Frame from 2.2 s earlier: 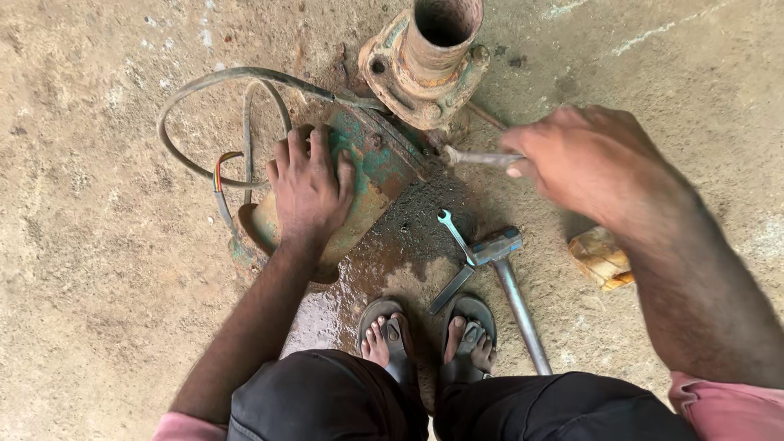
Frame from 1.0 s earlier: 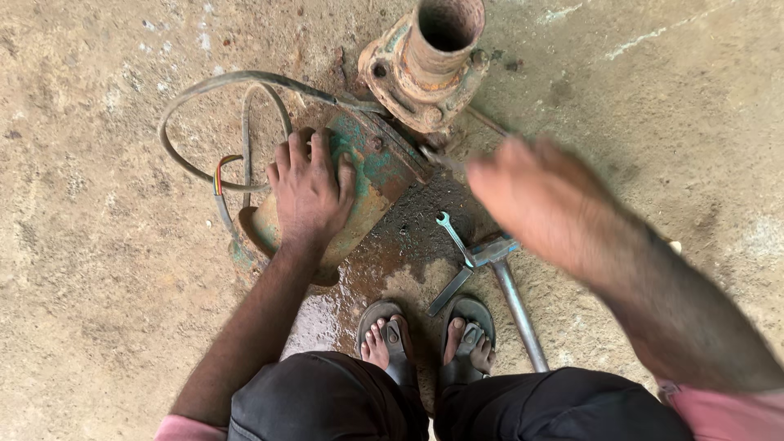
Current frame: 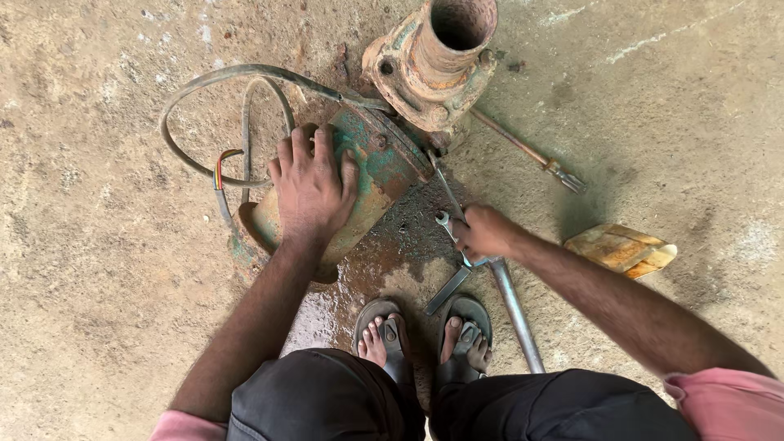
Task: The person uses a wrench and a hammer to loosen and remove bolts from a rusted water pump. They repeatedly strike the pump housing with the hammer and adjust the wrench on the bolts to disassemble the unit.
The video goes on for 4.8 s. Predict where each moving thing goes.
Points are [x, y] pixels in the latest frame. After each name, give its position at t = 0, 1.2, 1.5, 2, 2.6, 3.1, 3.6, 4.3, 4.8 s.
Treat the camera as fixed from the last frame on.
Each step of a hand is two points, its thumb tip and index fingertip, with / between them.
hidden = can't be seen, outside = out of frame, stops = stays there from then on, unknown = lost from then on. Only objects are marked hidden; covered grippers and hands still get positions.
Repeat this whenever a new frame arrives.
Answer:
large open-end wrench: [452, 200] [469, 160] [450, 176] [497, 181] [464, 152] [435, 153] [451, 172] hidden hidden
right hand: [448, 224]/[455, 235] [503, 179]/[507, 181] [464, 196]/[463, 195] [543, 211]/[535, 206] [490, 152]/[514, 153] [492, 159]/[496, 161] [452, 187]/[464, 191] [421, 155]/[410, 140] [420, 151]/[412, 142]

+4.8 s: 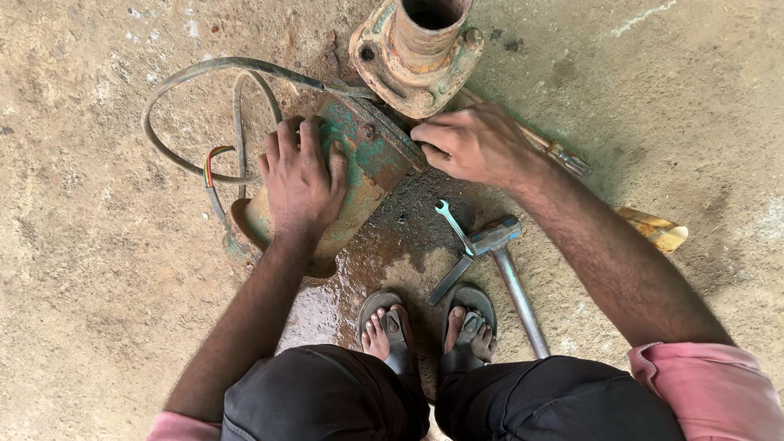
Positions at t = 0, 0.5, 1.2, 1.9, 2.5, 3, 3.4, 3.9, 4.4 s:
right hand: [414, 138]/[405, 130] [417, 126]/[416, 121] [407, 135]/[396, 120] [394, 137]/[386, 124] [392, 138]/[379, 123] [395, 127]/[393, 125] [394, 132]/[392, 127] [432, 170]/[435, 163] [532, 110]/[541, 72]

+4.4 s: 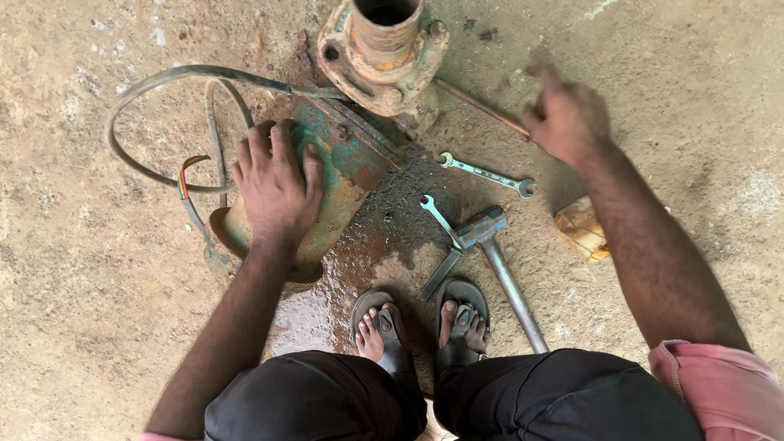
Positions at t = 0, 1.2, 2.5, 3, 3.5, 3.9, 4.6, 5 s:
rusted water pump: [331, 156] [331, 156] [325, 188] [315, 191] [322, 206] [338, 174] [315, 188] [315, 188]
blue-headed hammer: [503, 272] [503, 275] [513, 261] [491, 178] [519, 148] [525, 102] outside hidden
long rusty socket rod: [492, 113] [492, 113] [492, 113] [524, 125] [614, 4] stops
left hand: [307, 147]/[288, 124] [316, 119]/[284, 92] [324, 199]/[276, 153] [323, 202]/[273, 158] [349, 227]/[281, 170] [368, 153]/[299, 103] outside outside
right hand: [509, 98]/[515, 59] [473, 269]/[500, 256] [493, 280]/[507, 280] [471, 188]/[475, 180] [501, 151]/[507, 158] [494, 112]/[505, 125] outside outside

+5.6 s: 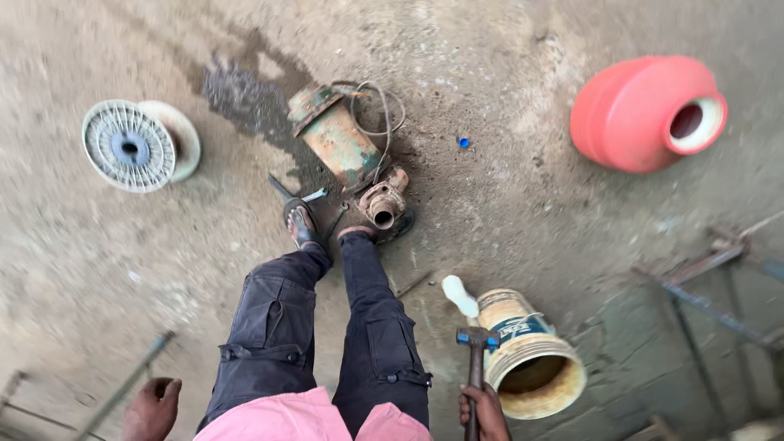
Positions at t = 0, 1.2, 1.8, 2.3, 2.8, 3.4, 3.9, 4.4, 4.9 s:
blue-headed hammer: [475, 380] [478, 321] [388, 280] [391, 268] [413, 264] [414, 255] [412, 258] [400, 263] [418, 252]
grey power cable: [380, 110] [380, 110] [380, 110] [403, 133] [413, 148] [409, 134] [403, 131] [408, 143] [402, 136]
left hand: [190, 359]/[178, 361] [293, 375]/[298, 366] [368, 258]/[370, 259] [376, 254]/[378, 253] [402, 250]/[403, 252] [398, 237]/[404, 241] [395, 241]/[401, 244] [386, 245]/[392, 249] [405, 228]/[412, 238]
right hand: [457, 377]/[460, 376] [466, 321]/[462, 312] [406, 209]/[406, 201] [397, 186]/[405, 176] [410, 186]/[419, 179] [414, 174]/[417, 169] [398, 180]/[405, 168] [400, 188]/[403, 174] [407, 174]/[416, 162]

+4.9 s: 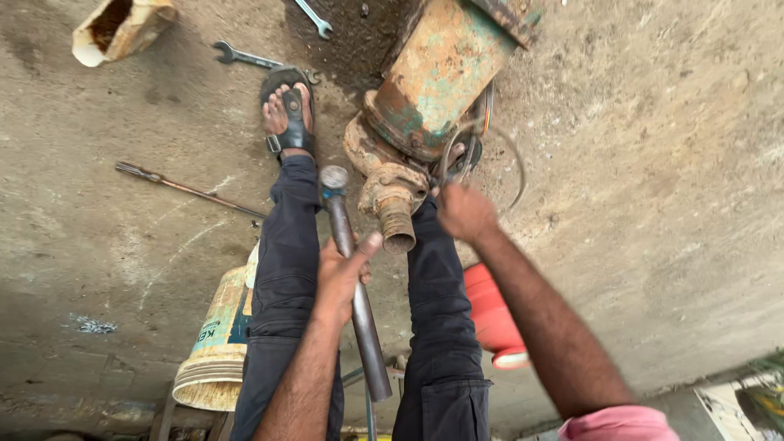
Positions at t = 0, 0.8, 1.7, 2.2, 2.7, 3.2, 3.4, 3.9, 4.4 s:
rusted water pump: [429, 96] [429, 96] [429, 96] [426, 89] [422, 88] [417, 84] stops
blue-headed hammer: [352, 269] [372, 260] [615, 179] [456, 206] [613, 133] [614, 155] [691, 79] [572, 186] [467, 199]
grey power cable: [483, 165] [462, 180] [488, 139] stops
left hand: [376, 240]/[359, 241] [390, 235]/[369, 232] [384, 236]/[371, 217] [397, 229]/[414, 233] [400, 224]/[420, 223] [404, 216]/[415, 219] [405, 220]/[417, 217] [411, 219]/[411, 218] [411, 221]/[410, 225]
right hand: [433, 188]/[448, 190] [424, 192]/[428, 189] [573, 229]/[578, 219] [466, 241]/[476, 221] [556, 161]/[625, 136] [588, 206]/[608, 177] [616, 129]/[696, 88] [557, 224]/[585, 188] [474, 236]/[483, 206]

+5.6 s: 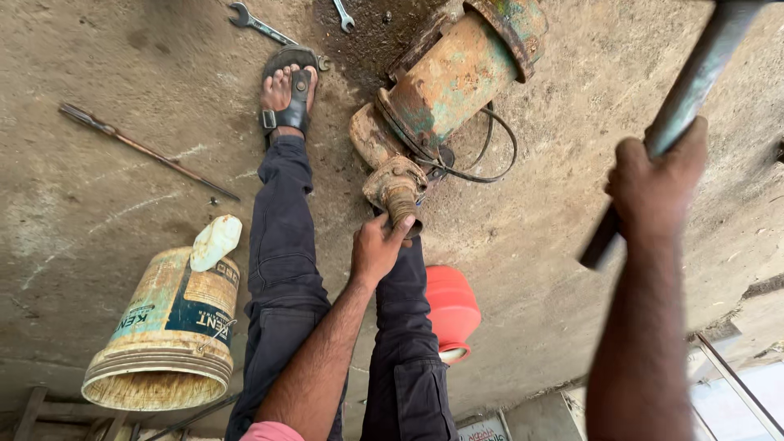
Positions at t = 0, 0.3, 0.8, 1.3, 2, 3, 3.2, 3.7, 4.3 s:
blue-headed hammer: [671, 116] [451, 200] [639, 104] [481, 198] [438, 200] [465, 204] [563, 175] [434, 203] [576, 228]
left hand: [416, 213]/[407, 216] [413, 211]/[404, 222] [417, 211]/[407, 226] [420, 213]/[406, 234] [414, 213]/[392, 238] [420, 214]/[406, 234] [421, 213]/[406, 234] [412, 213]/[398, 235] [405, 217]/[397, 227]
right hand: [619, 151]/[656, 121] [451, 229]/[462, 209] [590, 136]/[631, 109] [476, 227]/[486, 212] [437, 225]/[452, 206] [460, 226]/[470, 212] [543, 208]/[557, 194] [438, 230]/[448, 208] [544, 247]/[557, 241]

